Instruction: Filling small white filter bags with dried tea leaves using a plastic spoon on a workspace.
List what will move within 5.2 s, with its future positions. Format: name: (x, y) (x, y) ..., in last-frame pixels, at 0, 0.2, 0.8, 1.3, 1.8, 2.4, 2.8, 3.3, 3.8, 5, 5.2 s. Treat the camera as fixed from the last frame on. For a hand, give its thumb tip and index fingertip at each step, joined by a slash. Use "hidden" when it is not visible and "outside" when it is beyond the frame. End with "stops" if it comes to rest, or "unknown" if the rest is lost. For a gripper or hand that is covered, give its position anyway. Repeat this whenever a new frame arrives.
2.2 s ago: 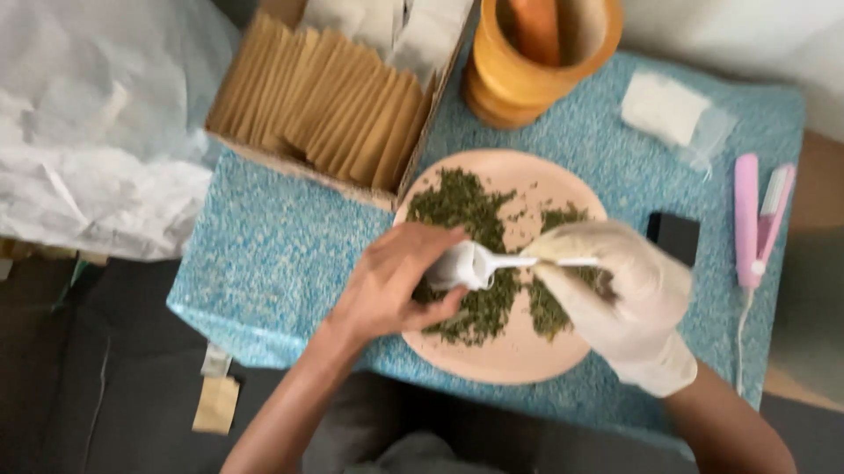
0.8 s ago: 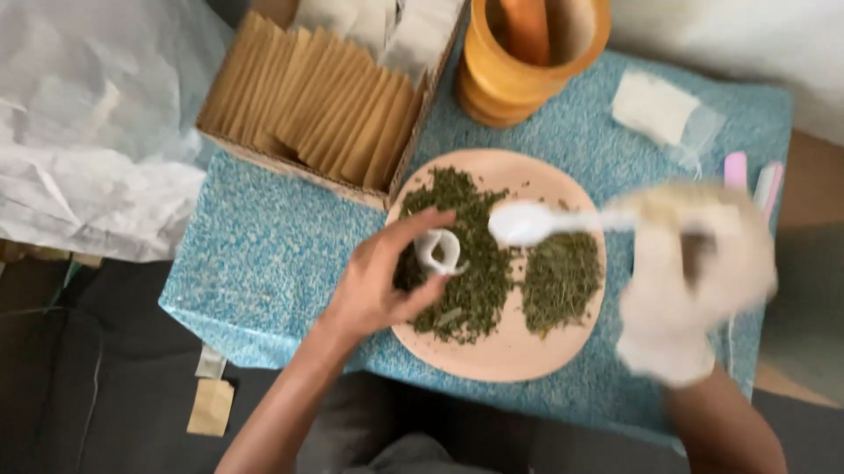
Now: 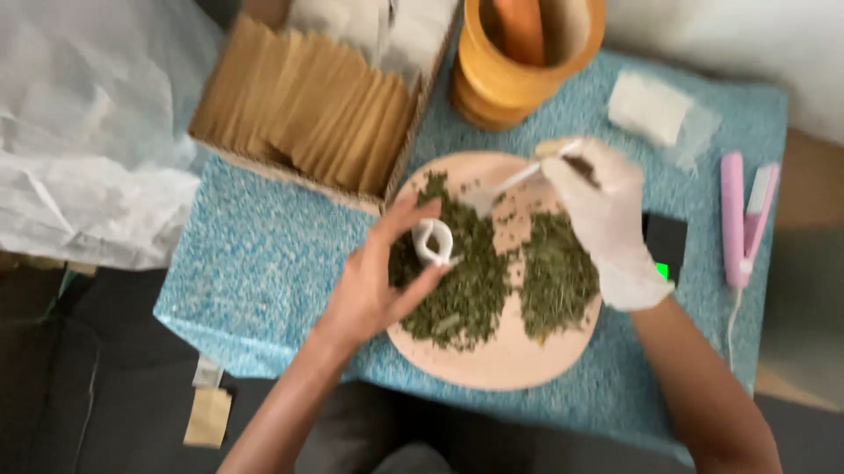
white plastic spoon: (517, 179) (524, 174) (539, 168) (529, 196) (523, 226) (506, 252) (519, 265) (534, 268) (605, 218) (523, 299) (523, 299)
white filter bag: (431, 242) (433, 237) (431, 235) (427, 237) (428, 254) (435, 262) (437, 270) (439, 272) (401, 251) (478, 459) (504, 423)
left hand: (446, 254)/(418, 187) (445, 257)/(417, 187) (446, 261)/(410, 185) (448, 264)/(419, 200) (446, 276)/(433, 223) (452, 286)/(447, 229) (455, 293)/(448, 234) (452, 290)/(429, 208) (382, 249)/(395, 192) (483, 467)/(552, 387) outside/(594, 415)
right hand: (536, 160)/(535, 151) (548, 153)/(542, 137) (583, 138)/(579, 127) (582, 170)/(574, 155) (569, 200)/(570, 192) (518, 252)/(536, 234) (526, 257)/(534, 247) (583, 261)/(580, 258) (671, 207)/(664, 213) (528, 398)/(529, 352) (510, 397)/(528, 341)

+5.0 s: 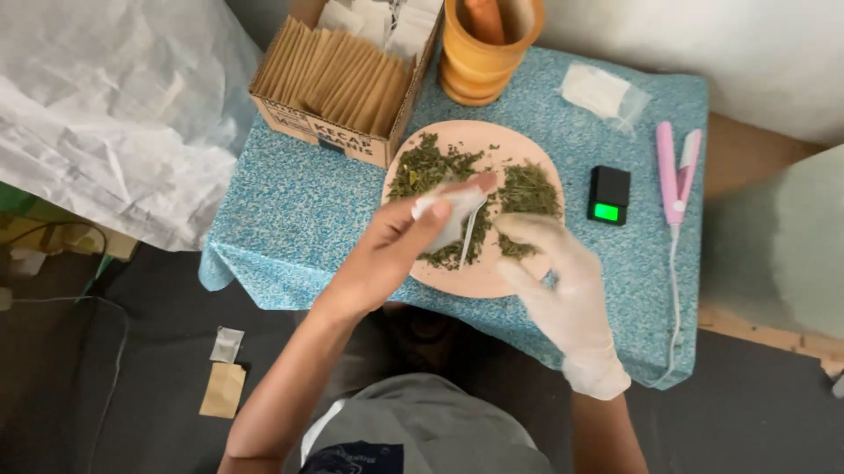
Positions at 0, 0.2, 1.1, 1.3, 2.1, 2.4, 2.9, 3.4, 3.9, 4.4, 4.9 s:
white filter bag: (448, 215) (470, 232) (506, 173) (542, 138) (586, 133) (626, 303) (591, 302) (590, 295) (592, 294) (617, 280) (654, 142)
left hand: (449, 198)/(492, 177) (476, 225)/(517, 190) (491, 127)/(514, 118) (542, 94)/(561, 87) (571, 110)/(577, 75) (317, 238)/(295, 214) (338, 254)/(324, 210) (347, 260)/(341, 218) (340, 251)/(344, 218) (344, 234)/(339, 218) (666, 109)/(649, 98)
right hand: (495, 259)/(494, 220) (479, 244)/(489, 201) (525, 167)/(542, 177) (554, 129)/(562, 128) (620, 122)/(628, 122) (670, 301)/(637, 300) (612, 315)/(607, 325) (610, 307)/(608, 313) (611, 305)/(606, 314) (648, 283)/(636, 284) (667, 147)/(668, 142)

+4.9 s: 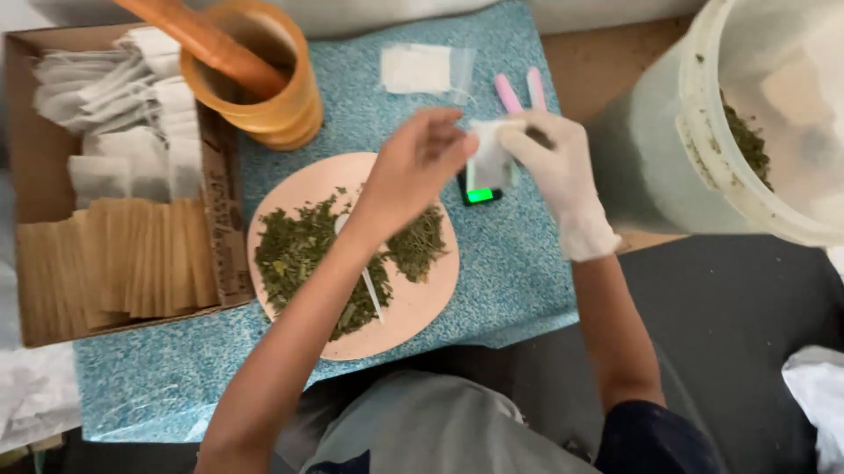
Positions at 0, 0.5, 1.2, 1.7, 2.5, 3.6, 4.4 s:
left hand: (474, 147)/(462, 120) (469, 127)/(471, 126) (464, 139)/(461, 128) (457, 133)/(448, 116) (425, 127)/(423, 136) (467, 131)/(445, 127) (467, 128)/(455, 131)
right hand: (506, 152)/(505, 147) (489, 151)/(497, 137) (492, 150)/(500, 125) (507, 138)/(508, 124) (511, 137)/(508, 126) (516, 139)/(514, 127) (548, 140)/(580, 109)

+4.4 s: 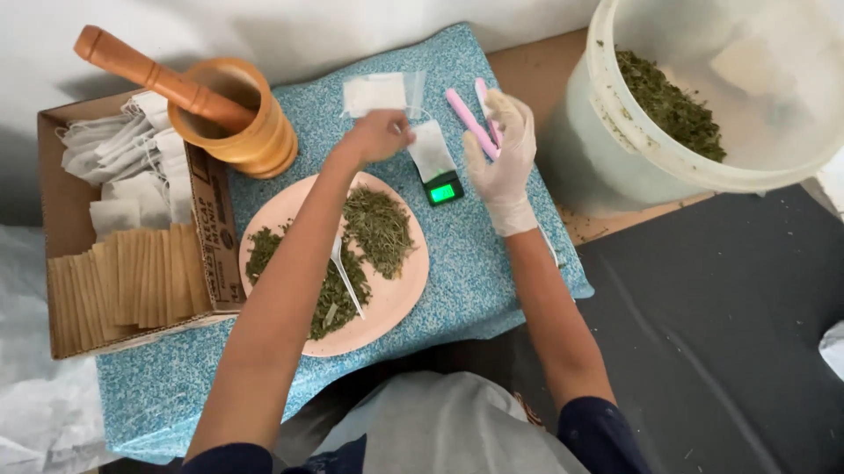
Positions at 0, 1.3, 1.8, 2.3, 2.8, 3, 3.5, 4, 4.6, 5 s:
white filter bag: (430, 150) (123, 198) (116, 207) (107, 220) (120, 222) stops
clear zip bag of empty filters: (382, 93) (382, 93) (382, 93) (382, 93) (382, 93) (382, 93) (400, 97) (394, 82) (397, 72) (394, 81)
left hand: (416, 133)/(408, 138) (54, 227)/(37, 211) (62, 230)/(60, 218) (45, 238)/(42, 222) (34, 255)/outside (179, 284)/(141, 192) (377, 102)/(403, 54) (379, 112)/(395, 66) (393, 98)/(393, 61) (394, 102)/(390, 65)
right hand: (470, 127)/(487, 95) (104, 197)/(98, 175) (121, 220)/(118, 207) (103, 228)/(101, 220) (66, 200)/outside (206, 201)/(140, 166) (443, 89)/(438, 87) (405, 82)/(408, 78) (402, 72)/(406, 68) (398, 78)/(400, 74)

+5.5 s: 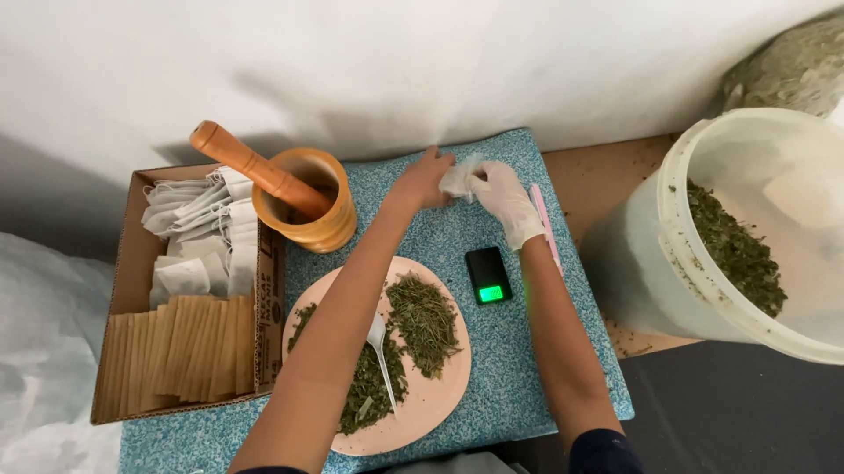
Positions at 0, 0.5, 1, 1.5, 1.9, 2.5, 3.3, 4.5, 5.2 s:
white filter bag: hidden hidden hidden (461, 184) (459, 183) (458, 182) (499, 163) (283, 368) (301, 371)
clear zip bag of empty filters: (459, 179) (454, 181) (454, 185) (452, 186) (451, 186) (449, 184) (458, 191) (414, 209) (414, 209)
left hand: (451, 206)/(456, 167) (452, 197)/(452, 169) (450, 206)/(452, 172) (451, 207)/(449, 175) (451, 206)/(447, 175) (451, 206)/(447, 176) (455, 224)/(456, 155) (276, 410)/(273, 407) (299, 400)/(290, 388)
right hand: (472, 178)/(471, 177) (459, 183)/(465, 177) (462, 190)/(464, 186) (475, 182)/(476, 180) (466, 186)/(480, 166) (470, 178)/(478, 169) (508, 157)/(512, 145) (274, 412)/(264, 407) (325, 375)/(326, 360)

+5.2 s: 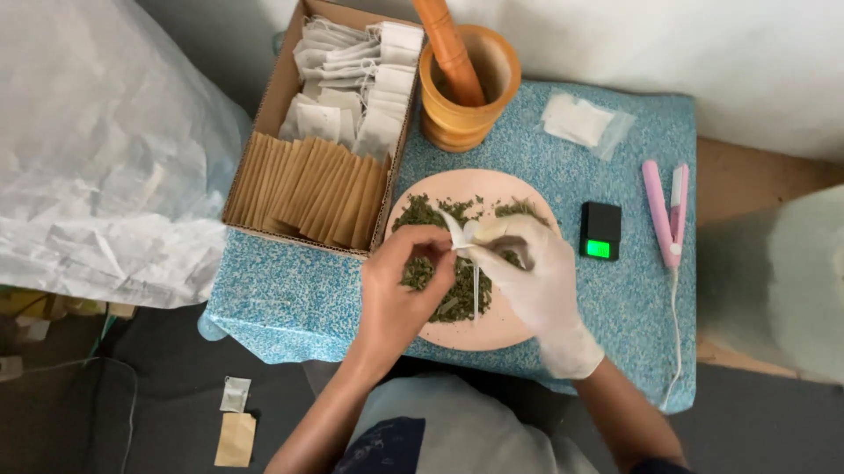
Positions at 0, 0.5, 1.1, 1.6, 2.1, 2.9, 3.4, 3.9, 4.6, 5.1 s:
white filter bag: (455, 230) (458, 251) (461, 251) (447, 254) (461, 264) (494, 293) (487, 289) (490, 288) (437, 278) (451, 281)
left hand: (452, 254)/(453, 239) (472, 276)/(467, 264) (454, 278)/(457, 269) (464, 280)/(467, 273) (475, 288)/(475, 279) (463, 291)/(477, 284) (446, 286)/(465, 276) (447, 286)/(468, 276) (459, 285)/(458, 253) (476, 283)/(480, 244)
right hand: (468, 245)/(475, 232) (477, 277)/(482, 287) (478, 287)/(470, 286) (471, 291)/(472, 278) (475, 297)/(487, 278) (483, 299)/(505, 294) (484, 301)/(497, 295) (476, 298)/(483, 285) (452, 354)/(451, 289) (453, 376)/(462, 285)

